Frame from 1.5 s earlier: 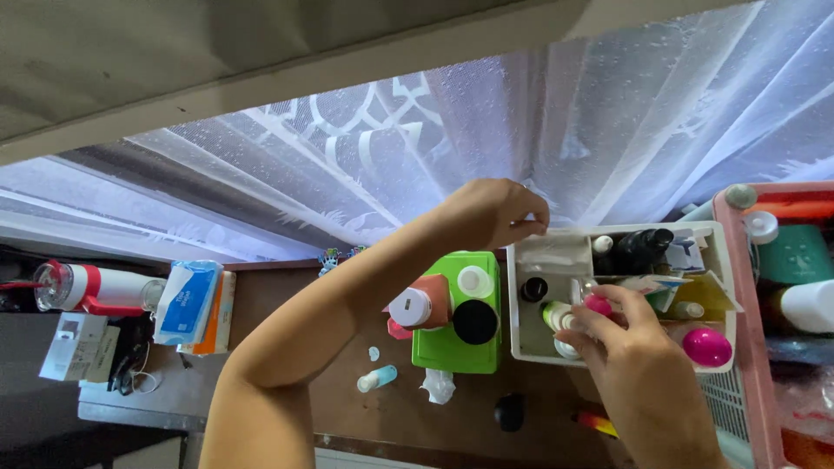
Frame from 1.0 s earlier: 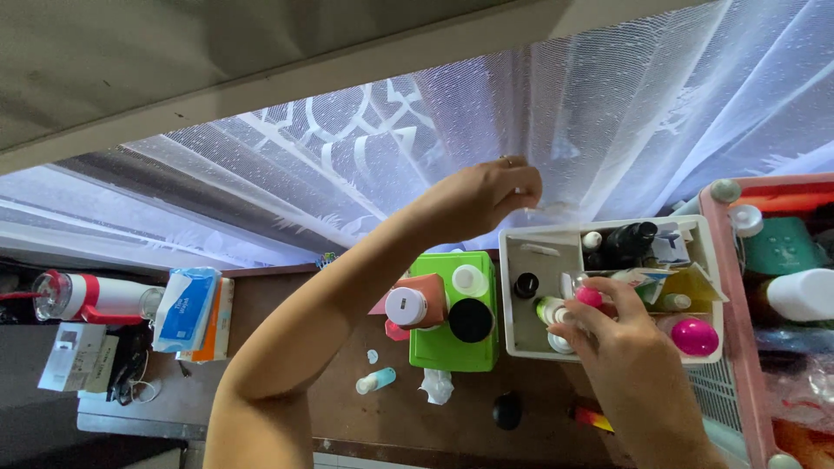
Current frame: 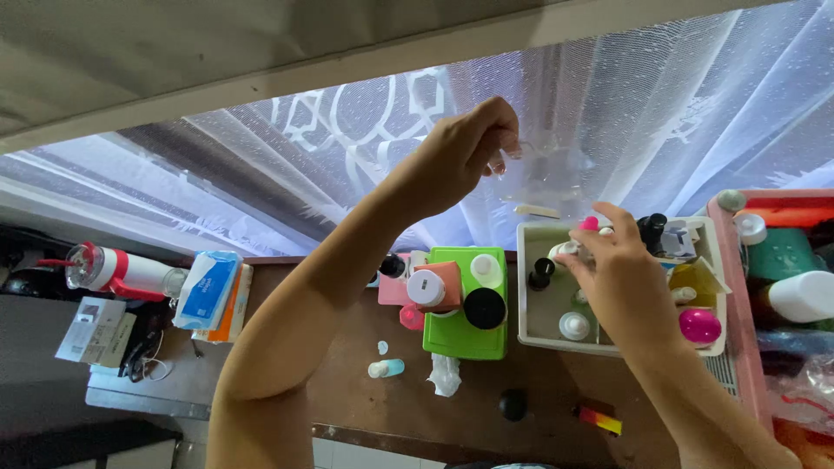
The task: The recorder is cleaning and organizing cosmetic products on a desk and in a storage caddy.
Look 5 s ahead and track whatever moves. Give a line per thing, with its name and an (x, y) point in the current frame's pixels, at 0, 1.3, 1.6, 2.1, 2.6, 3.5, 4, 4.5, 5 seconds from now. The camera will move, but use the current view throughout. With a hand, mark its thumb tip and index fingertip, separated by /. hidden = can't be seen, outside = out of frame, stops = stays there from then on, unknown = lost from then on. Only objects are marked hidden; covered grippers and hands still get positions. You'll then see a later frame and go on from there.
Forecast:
clear plastic wrapper: (537, 182) (604, 406) outside (533, 423) (548, 397) hidden hidden hidden hidden
slim spray bottle with pink cap: (588, 229) (603, 244) stops
clear organizer drawer: hidden hidden (600, 368) (587, 337) (599, 367) (626, 376) (638, 364) stops
small bottle with white cap: (573, 326) (573, 326) (573, 326) (573, 326) (573, 326) (573, 326) (573, 326) (593, 302) (593, 296)
left hand: (505, 133)/(505, 137) (553, 419)/(579, 398) outside (512, 444)/(513, 428) (528, 410)/(525, 404) (568, 388)/(582, 365) (581, 362)/(570, 331) (598, 317)/(584, 290) (565, 302)/(543, 272)
right hand: (559, 260)/(578, 236) (650, 400)/(626, 356) (629, 456)/(608, 427) (594, 354)/(590, 337) (608, 408)/(602, 391) (617, 394)/(603, 385) (607, 380)/(599, 355) (643, 401)/(635, 379) (668, 414)/(659, 391)

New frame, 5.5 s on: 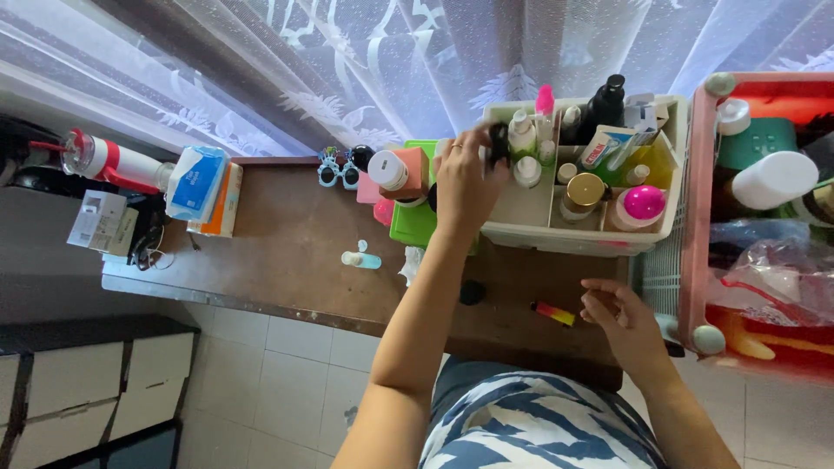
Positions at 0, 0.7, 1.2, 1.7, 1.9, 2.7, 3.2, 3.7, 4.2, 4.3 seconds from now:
slim black bottle: (498, 142) (508, 106) (498, 115) stops
crumpled white tissue: (410, 264) hidden hidden (417, 256) (418, 269) (483, 202) hidden hidden hidden hidden
left hand: (500, 160)/(487, 122) (509, 120)/(501, 103) (485, 132)/(484, 99) (416, 282)/(418, 259) (421, 287)/(421, 267) (484, 226)/(487, 209) (493, 157)/(490, 161) (487, 172)/(483, 175) (480, 195)/(477, 198) (480, 184)/(477, 187)
right hand: (590, 301)/(586, 285) (594, 304)/(588, 291) (588, 306)/(583, 293) (578, 323)/(571, 303) (574, 313)/(567, 296) (533, 273)/(543, 236) (515, 283)/(528, 225) (510, 283)/(527, 221) stops

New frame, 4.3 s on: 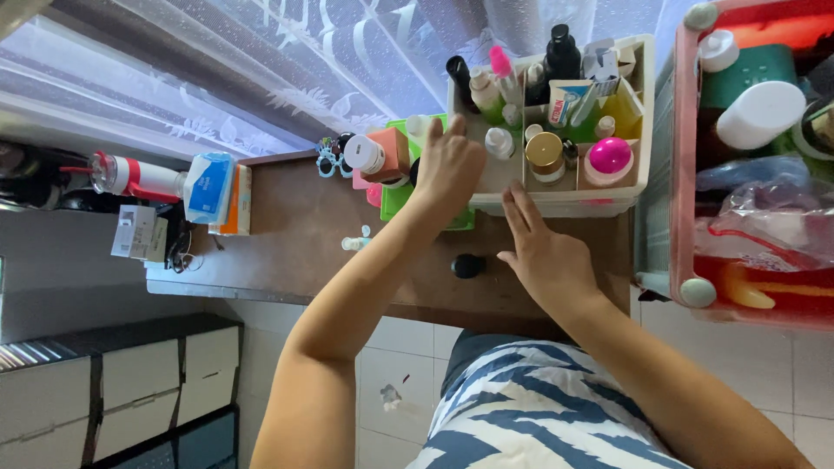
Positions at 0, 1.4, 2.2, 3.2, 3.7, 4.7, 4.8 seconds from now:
crumpled white tissue: hidden (512, 176) (506, 174) (456, 208) (334, 233) (378, 217) (381, 217)
dark bottle with rounded black cap: (467, 266) (467, 266) (467, 266) (467, 266) (493, 284) (500, 162) (499, 163)
light blue bottle with white cap: (354, 244) (354, 244) (354, 244) (354, 244) (354, 244) (354, 244) (366, 228)
left hand: (470, 163)/(468, 166) (497, 185)/(492, 187) (494, 180)/(500, 179) (444, 205)/(454, 192) (321, 222)/(336, 225) (402, 222)/(383, 214) (399, 221)/(379, 220)
right hand: (501, 259)/(513, 195) (504, 256)/(515, 192) (512, 250)/(508, 189) (493, 215)/(491, 184) (485, 301)/(475, 274) (497, 188)/(508, 138) (496, 185)/(507, 137)

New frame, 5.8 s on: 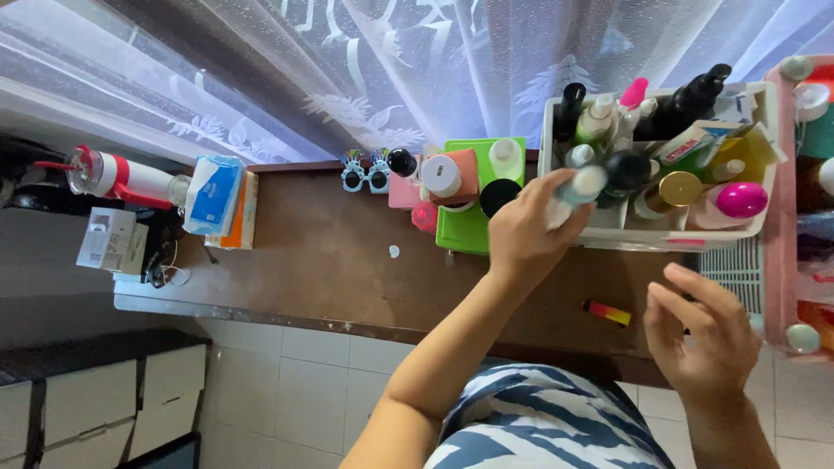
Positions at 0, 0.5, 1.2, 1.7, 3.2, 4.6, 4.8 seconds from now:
crumpled white tissue: (558, 212) (439, 257) (423, 238) (466, 228) (514, 247) outside outside
light blue bottle with white cap: (581, 186) (566, 163) stops
round jar with black lid: (499, 198) (499, 198) (490, 207) (475, 255) (482, 277) stops
translucent pale yellow bottle: (506, 158) (506, 158) (506, 158) (506, 158) (506, 158) (676, 459) outside
left hand: (585, 206)/(564, 172) (426, 243)/(436, 230) (416, 243)/(423, 227) (458, 270)/(478, 247) (481, 201)/(479, 167) outside outside
right hand: (646, 297)/(658, 290) (545, 323)/(555, 287) (484, 225)/(527, 195) (467, 281)/(499, 236) (526, 249)/(540, 244) outside outside

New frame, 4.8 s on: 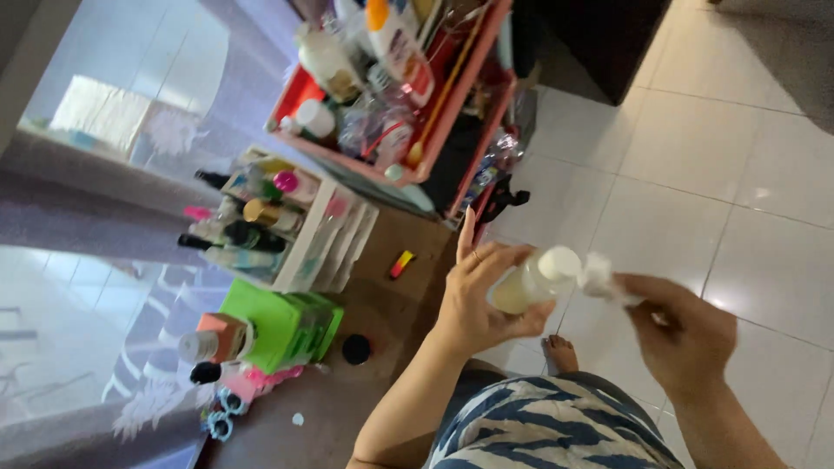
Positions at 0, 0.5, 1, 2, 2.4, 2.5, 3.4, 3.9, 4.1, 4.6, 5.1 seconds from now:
crumpled white tissue: (601, 278) (653, 265) (665, 260) (635, 260) (602, 246) (586, 256) (581, 283) (575, 286) (566, 287) (524, 281) (503, 306)
translucent pale yellow bottle: (532, 280) (623, 250) (607, 236) (620, 263) (633, 272) (626, 281) (567, 324) (551, 308) (542, 321) (516, 346) (441, 324)
left hand: (547, 303)/(527, 256) (630, 280)/(613, 228) (616, 265)/(598, 209) (643, 279)/(597, 245) (614, 314)/(597, 257) (621, 334)/(583, 257) (575, 389)/(554, 266) (570, 362)/(526, 252) (559, 370)/(515, 270) (540, 365)/(498, 283) (486, 338)/(404, 284)
right hand: (623, 292)/(631, 278) (648, 285)/(654, 256) (686, 276)/(681, 253) (656, 275)/(644, 266) (679, 265)/(636, 242) (666, 267)/(618, 249) (591, 303)/(565, 272) (583, 291)/(547, 283) (574, 292)/(536, 278) (516, 306)/(501, 271) (512, 298)/(491, 306)

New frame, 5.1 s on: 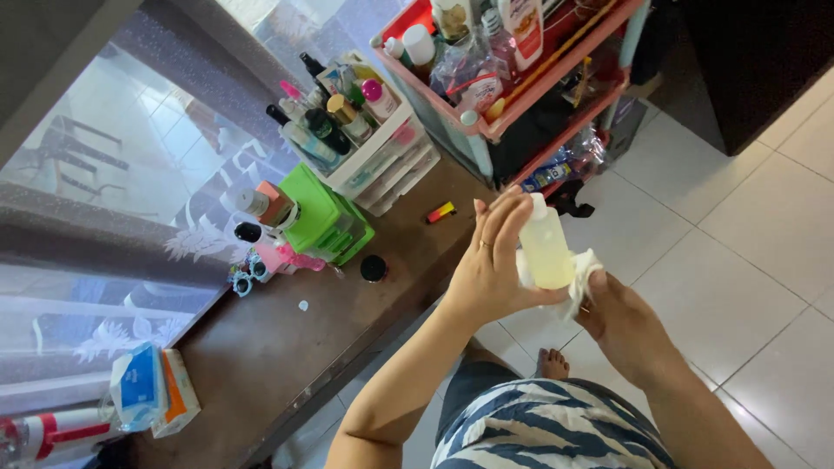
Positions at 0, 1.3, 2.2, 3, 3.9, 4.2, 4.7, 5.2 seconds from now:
crumpled white tissue: (580, 279) (356, 179) (359, 166) (362, 171) (358, 178) (369, 219) (374, 189) (337, 232)
translucent pale yellow bottle: (545, 245) (340, 285) (293, 266) stops
salmon box stacked with white-lidded jars: (265, 205) (265, 205) (265, 205) (265, 205) (265, 205) (265, 205) (299, 192) (305, 176)
left hand: (561, 290)/(523, 202) (372, 310)/(342, 293) (350, 240)/(347, 227) (351, 238)/(346, 225) (352, 242)/(347, 229) (328, 219)/(278, 205) (331, 223)/(281, 183) (337, 210)/(289, 165)
right hand: (595, 273)/(565, 277) (368, 206)/(354, 191) (375, 194)/(355, 178) (374, 203)/(358, 183) (375, 207)/(353, 191) (388, 238)/(369, 229) (395, 215)/(373, 204) (362, 251)/(336, 239)

